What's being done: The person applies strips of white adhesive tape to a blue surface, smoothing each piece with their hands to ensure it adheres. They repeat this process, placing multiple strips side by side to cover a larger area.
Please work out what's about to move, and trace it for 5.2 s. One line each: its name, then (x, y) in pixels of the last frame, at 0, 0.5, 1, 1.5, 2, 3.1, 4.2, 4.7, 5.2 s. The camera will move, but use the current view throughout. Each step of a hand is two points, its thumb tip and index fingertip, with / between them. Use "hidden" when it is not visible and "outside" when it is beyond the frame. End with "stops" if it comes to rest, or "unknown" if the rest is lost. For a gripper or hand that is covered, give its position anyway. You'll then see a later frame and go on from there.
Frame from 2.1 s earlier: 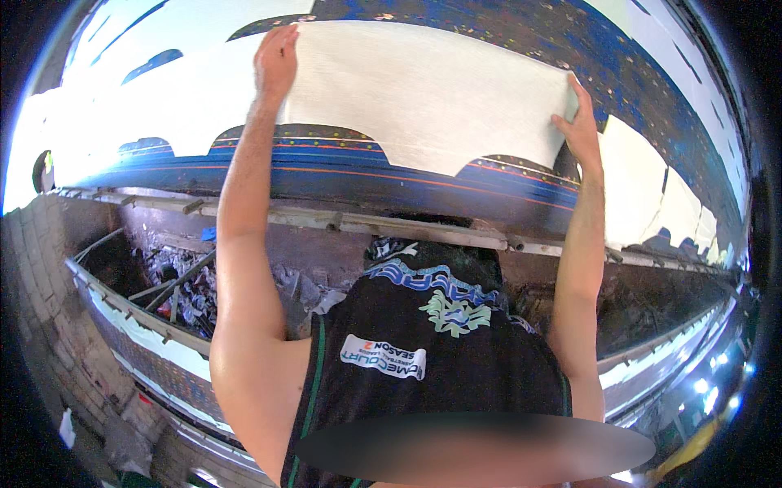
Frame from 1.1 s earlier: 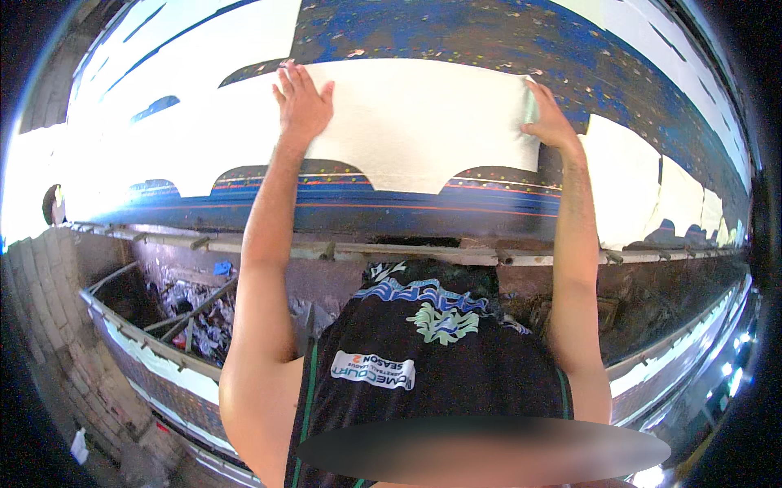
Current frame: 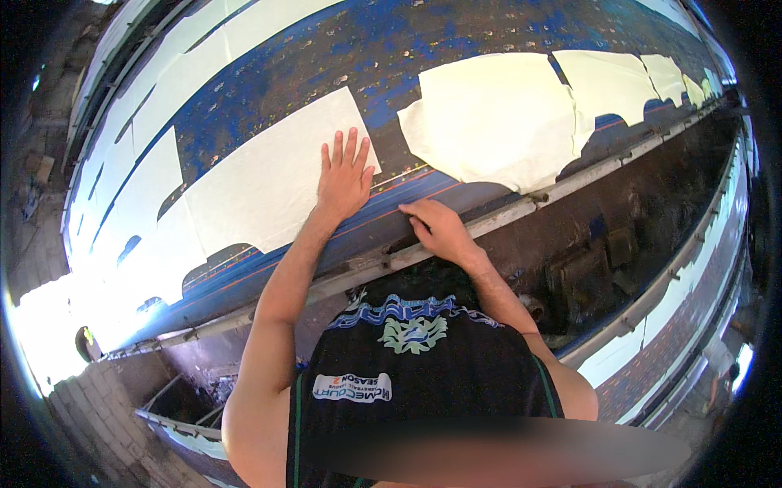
cream fabric panel: (495, 128) (495, 128) (490, 165) (508, 240) (365, 206) (229, 125) (245, 119) (226, 121) (236, 119)
left hand: (371, 169)/(366, 140) (360, 130)/(359, 126) (417, 179)/(424, 167) (436, 250)/(439, 236) (250, 307)/(246, 278) (158, 147)/(158, 143) (189, 126)/(175, 121) (286, 57)/(276, 38) (304, 91)/(294, 68)
right hand: (416, 221)/(404, 204) (408, 217)/(393, 206) (417, 198)/(419, 176) (499, 306)/(480, 263) (471, 33)/(458, 15) (277, 68)/(268, 42) (282, 66)/(273, 38) (275, 67)/(268, 37) (304, 159)/(289, 132)

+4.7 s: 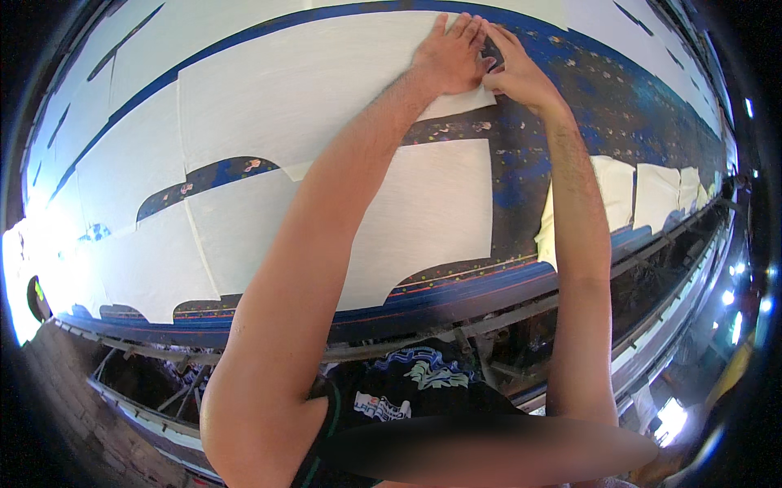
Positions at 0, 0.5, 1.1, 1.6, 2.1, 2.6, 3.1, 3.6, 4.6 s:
cream fabric panel: (318, 88) (353, 98) stops
cream fabric panel: (611, 195) (611, 195) (611, 195) (611, 195) (611, 195) (611, 195) (611, 195) (642, 240) (667, 299)
left hand: (486, 66)/(479, 28) (502, 134)/(494, 91) (514, 154)/(511, 130) (530, 151)/(521, 128) (534, 159)/(528, 147) (520, 152)/(515, 142) (530, 149)/(520, 135) (614, 239)/(613, 226) (647, 335)/(647, 334)
right hand: (486, 80)/(485, 25) (499, 237)/(504, 202) (550, 321)/(550, 309) (563, 330)/(564, 325) (568, 324)/(568, 316) (576, 313)/(575, 308) (623, 305)/(621, 302) (648, 250)/(647, 243) (669, 244)/(670, 241)

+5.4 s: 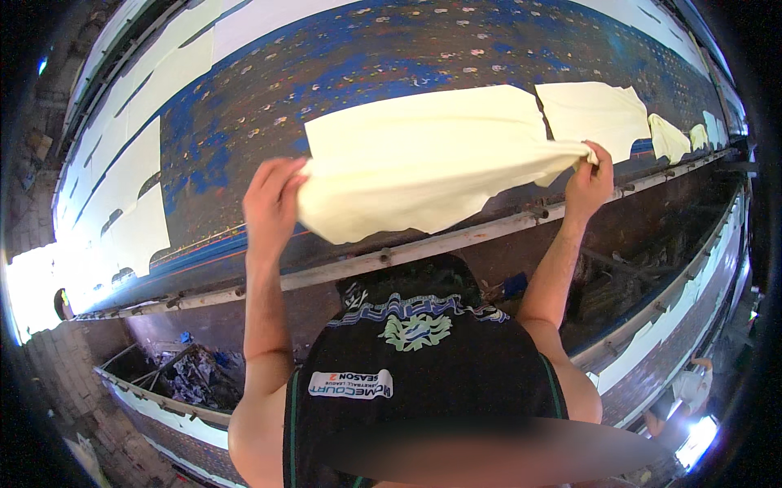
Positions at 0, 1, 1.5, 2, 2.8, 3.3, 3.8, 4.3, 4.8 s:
cream fabric panel: (434, 183) (444, 173) (386, 240) (282, 247) (228, 189) (238, 182) (238, 186) (226, 184) (229, 182)
left hand: (299, 175)/(300, 163) (351, 174)/(353, 167) (236, 281)/(238, 280) (151, 291)/(148, 281) (139, 206)/(140, 203) (146, 197)/(145, 191) (198, 180)/(185, 159) (252, 149)/(248, 119) (256, 217)/(256, 186)
right hand: (583, 155)/(583, 142) (573, 149)/(574, 143) (555, 166)/(551, 163) (396, 214)/(394, 218) (228, 166)/(218, 133) (236, 159)/(232, 124) (244, 155)/(236, 116) (235, 172)/(232, 121) (241, 214)/(238, 181)

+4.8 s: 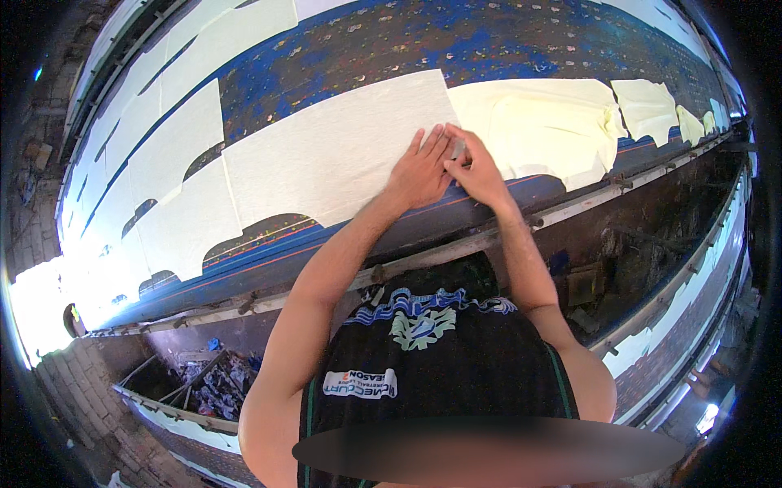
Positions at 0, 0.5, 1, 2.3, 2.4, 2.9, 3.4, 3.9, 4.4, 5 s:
cream fabric panel: (538, 128) (538, 128) (565, 134) (503, 174) (485, 133) (436, 64) (385, 79) (318, 96) (310, 61) (298, 42)
left hand: (452, 172)/(454, 138) (519, 141)/(517, 125) (541, 113)/(535, 110) (324, 317)/(328, 296) (260, 265)/(257, 241) (392, 152)/(381, 130) (245, 172)/(267, 128) (218, 126)/(219, 116) (216, 72)/(215, 72) (210, 49)/(208, 47)
right hand: (451, 165)/(449, 128) (544, 192)/(541, 170) (587, 202)/(582, 190) (628, 72)/(608, 37) (549, 33)/(528, 18) outside outside (374, 5)/outside outside outside

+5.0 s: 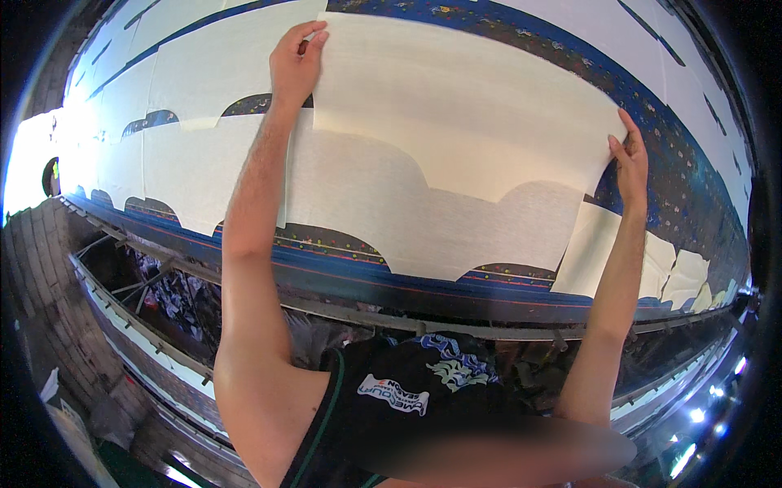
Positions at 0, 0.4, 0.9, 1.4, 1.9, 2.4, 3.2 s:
cream fabric panel: (464, 104) (507, 72) (536, 80) (545, 80) (460, 69) stops
left hand: (325, 35)/(322, 25) outside outside (635, 109)/(634, 76) (638, 213)/(648, 174) (625, 328)/(629, 296) (644, 382)/(650, 372)
right hand: (610, 136)/(618, 112) (626, 110)/(635, 78) (630, 124)/(640, 84) (638, 129)/(653, 97) (632, 249)/(653, 218) (597, 413)/(609, 401) (641, 418)/(643, 416)

